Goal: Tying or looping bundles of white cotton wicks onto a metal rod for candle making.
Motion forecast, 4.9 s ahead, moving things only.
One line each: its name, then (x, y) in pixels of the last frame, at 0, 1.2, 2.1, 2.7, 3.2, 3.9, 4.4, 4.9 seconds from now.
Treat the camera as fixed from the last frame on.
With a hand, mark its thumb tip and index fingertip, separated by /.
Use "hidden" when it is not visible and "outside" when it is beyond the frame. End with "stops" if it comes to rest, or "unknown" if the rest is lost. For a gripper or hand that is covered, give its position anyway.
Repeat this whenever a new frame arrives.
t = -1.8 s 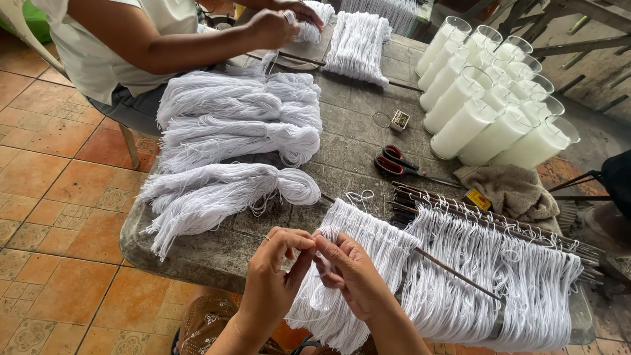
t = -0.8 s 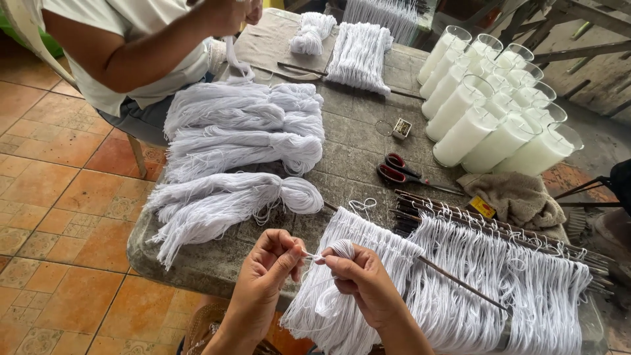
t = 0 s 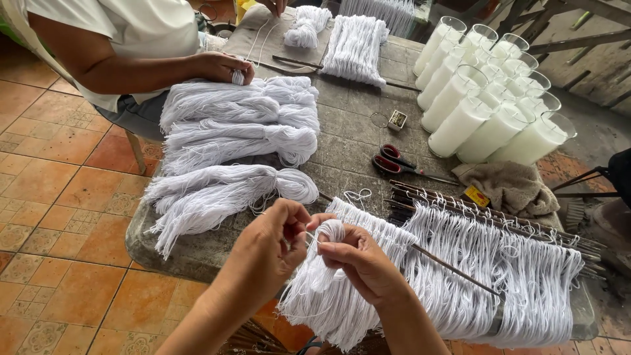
small bunch of looped white wicks: (327, 239) (340, 242) (349, 226) (303, 178) (308, 175) (355, 213) (374, 203) (386, 215)
single white wick strand: hidden hidden hidden hidden hidden (296, 202) (338, 206) (309, 231)
left hand: (300, 240)/(305, 230) (331, 238)/(324, 226) (263, 232)/(257, 226) (265, 182)/(269, 180) (267, 181)/(271, 173) (264, 177)/(271, 169) (308, 225)/(324, 211) (234, 230)/(237, 227)
right hand: (319, 249)/(310, 228) (353, 222)/(337, 219) (367, 194)/(360, 204) (286, 188)/(288, 183) (292, 186)/(294, 180) (331, 223)/(335, 235) (352, 208)/(360, 205) (370, 211)/(370, 207)

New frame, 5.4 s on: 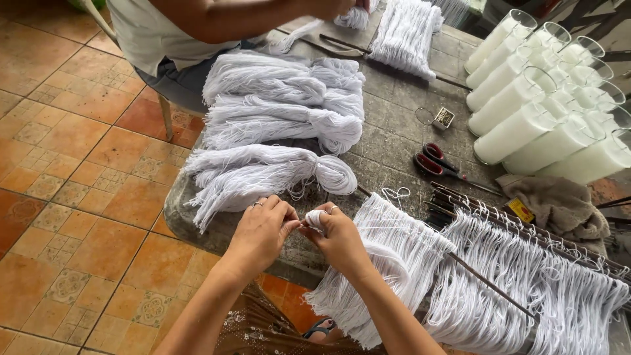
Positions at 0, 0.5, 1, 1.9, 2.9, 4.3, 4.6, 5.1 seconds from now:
small bunch of looped white wicks: (317, 221) (349, 229) (353, 231) (371, 224) (418, 219) (410, 217) (399, 203) (422, 230)
single white wick strand: (304, 225) (332, 227) (330, 229) (349, 223) (400, 208) (365, 214) (354, 210) (341, 245)
left hand: (300, 220)/(292, 220) (331, 225)/(328, 226) (321, 217)/(326, 226) (344, 217)/(344, 224) (396, 240)/(401, 208) (356, 214)/(352, 209) (346, 229)/(349, 231) (370, 231)/(370, 230)
right hand: (301, 230)/(302, 222) (334, 236)/(331, 244) (333, 236)/(342, 250) (353, 228)/(350, 237) (426, 210)/(407, 204) (385, 221)/(377, 209) (357, 209)/(357, 204) (381, 236)/(379, 229)

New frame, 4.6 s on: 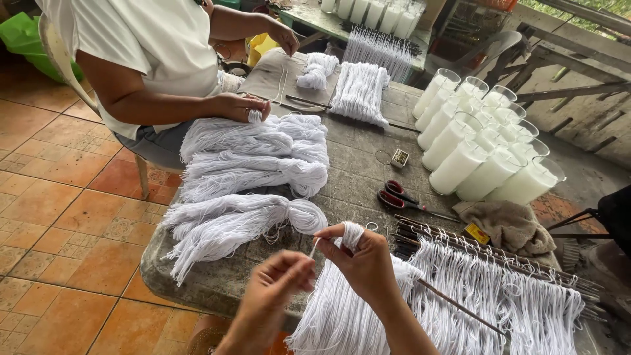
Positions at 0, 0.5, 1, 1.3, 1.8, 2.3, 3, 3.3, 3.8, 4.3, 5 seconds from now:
small bunch of looped white wicks: (352, 238) (371, 259) (355, 273) (373, 251) (366, 257) (355, 267) (366, 266) (364, 255) (355, 255) (364, 252) (364, 249)
single white wick strand: (314, 248) (302, 280) (324, 281) (355, 252) (347, 256) (336, 259) (334, 260) (338, 258) (326, 247) (331, 251) (330, 252)
left hand: (309, 267)/(312, 268) (326, 265)/(326, 264) (345, 297)/(343, 306) (354, 286)/(337, 286) (338, 260)/(334, 264) (337, 266)/(331, 259) (320, 252)/(322, 259) (334, 264)/(330, 270) (320, 241)/(322, 241) (325, 258)/(325, 263) (320, 257)/(319, 253)
right hand: (317, 247)/(317, 242) (337, 268)/(336, 263) (348, 259)/(345, 258) (352, 250)/(349, 250) (348, 258)/(342, 258) (344, 265)/(338, 262) (347, 263)/(348, 270) (353, 261)/(338, 252) (329, 261)/(328, 260) (335, 254)/(333, 256) (340, 251)/(344, 256)

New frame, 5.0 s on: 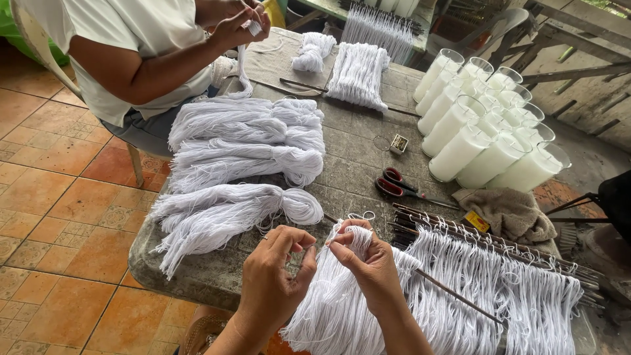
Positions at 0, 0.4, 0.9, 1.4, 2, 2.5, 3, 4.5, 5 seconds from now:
small bunch of looped white wicks: (358, 243) (355, 247) (352, 250) (351, 254) (347, 258) (334, 269) (333, 274) (317, 194) (360, 211)
left hand: (311, 252)/(310, 248) (322, 251)/(317, 257) (305, 248)/(303, 250) (311, 263)/(316, 244) (318, 258)/(322, 251) (323, 267)/(328, 272) (311, 260)/(314, 275) (272, 202)/(276, 197) (274, 204)/(287, 200)
right hand: (333, 245)/(337, 250) (328, 250)/(333, 241) (330, 256)/(330, 255) (332, 262)/(331, 262) (336, 255)/(323, 248) (329, 246)/(318, 247) (340, 239)/(338, 248) (297, 200)/(297, 200) (326, 242)/(325, 236)

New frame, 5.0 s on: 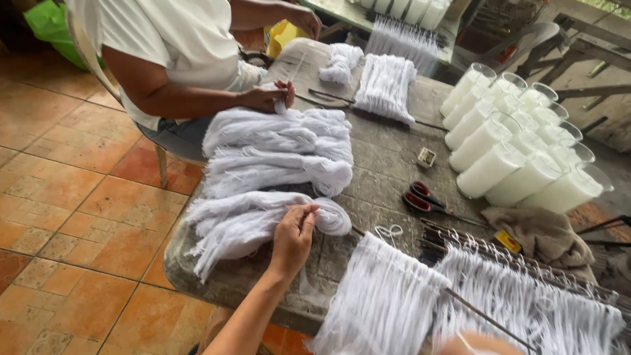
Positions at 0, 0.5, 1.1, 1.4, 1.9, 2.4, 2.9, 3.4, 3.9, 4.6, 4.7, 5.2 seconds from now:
small bunch of looped white wicks: (396, 228) (443, 249) (315, 264) (313, 262) (320, 275) (454, 292) (407, 287) (438, 274) (388, 263) (410, 275) (409, 274) (399, 270)
single white wick strand: hidden (359, 259) (291, 279) (278, 283) (301, 281) (365, 254) (341, 280) (300, 276) (358, 264) (345, 287) (343, 290) (377, 275)
left hand: (311, 217)/(323, 213) (298, 269)/(310, 254) (281, 267)/(274, 265) (267, 289)/(259, 288) (294, 283)/(291, 271) (291, 261)/(295, 265) (333, 261)/(318, 262) (270, 236)/(260, 246) (360, 270)/(350, 272) (363, 285)/(365, 282) (366, 283)/(371, 275) (388, 312)/(373, 310)
right hand: (374, 260)/(373, 254) (418, 249)/(423, 242) (293, 284)/(299, 270) (290, 278)/(298, 271) (294, 292)/(295, 288) (443, 254)/(452, 255) (436, 242)/(404, 239) (476, 240)/(471, 239) (356, 270)/(354, 271) (378, 283)/(372, 277) (376, 282)/(375, 278) (372, 272)/(373, 269)

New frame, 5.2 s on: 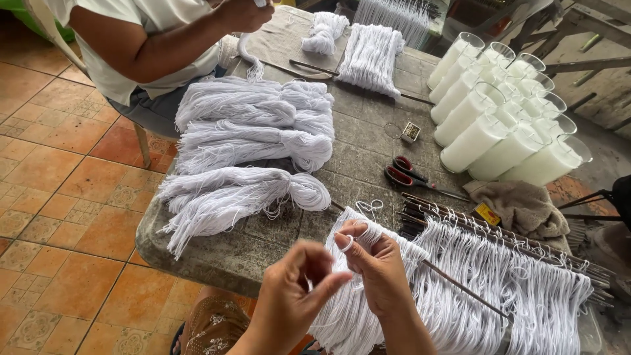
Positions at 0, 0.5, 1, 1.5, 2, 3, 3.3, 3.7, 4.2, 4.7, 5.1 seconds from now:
small bunch of looped white wicks: (367, 239) (363, 241) (349, 246) (358, 248) (356, 238) (339, 243) (351, 237) (337, 234) (375, 291) (526, 353) (477, 298)
metal rod partly filled with white wicks: (379, 258) (379, 258) (379, 258) (379, 258) (379, 258) (379, 258) (379, 258) (379, 258) (379, 258) (375, 255) (389, 240)
single white wick strand: (345, 245) (339, 236) (334, 243) (319, 242) (336, 235) hidden hidden hidden hidden hidden hidden
left hand: (350, 280)/(335, 278) (326, 241)/(333, 230) (325, 246)/(325, 244) (304, 234)/(299, 227) (323, 244)/(323, 232) (335, 251)/(318, 215) (311, 248)/(325, 251) (239, 247)/(247, 215) (353, 285)/(342, 301) (347, 207)/(376, 195) (350, 205)/(361, 196)
right hand: (340, 242)/(342, 238) (340, 241)/(343, 244) (337, 239)/(342, 253) (335, 249)/(334, 254) (328, 249)/(329, 247) (370, 223)/(335, 205) (415, 211)/(386, 184) (397, 205)/(390, 209) (391, 320)/(388, 318) outside (474, 299)/(470, 298)

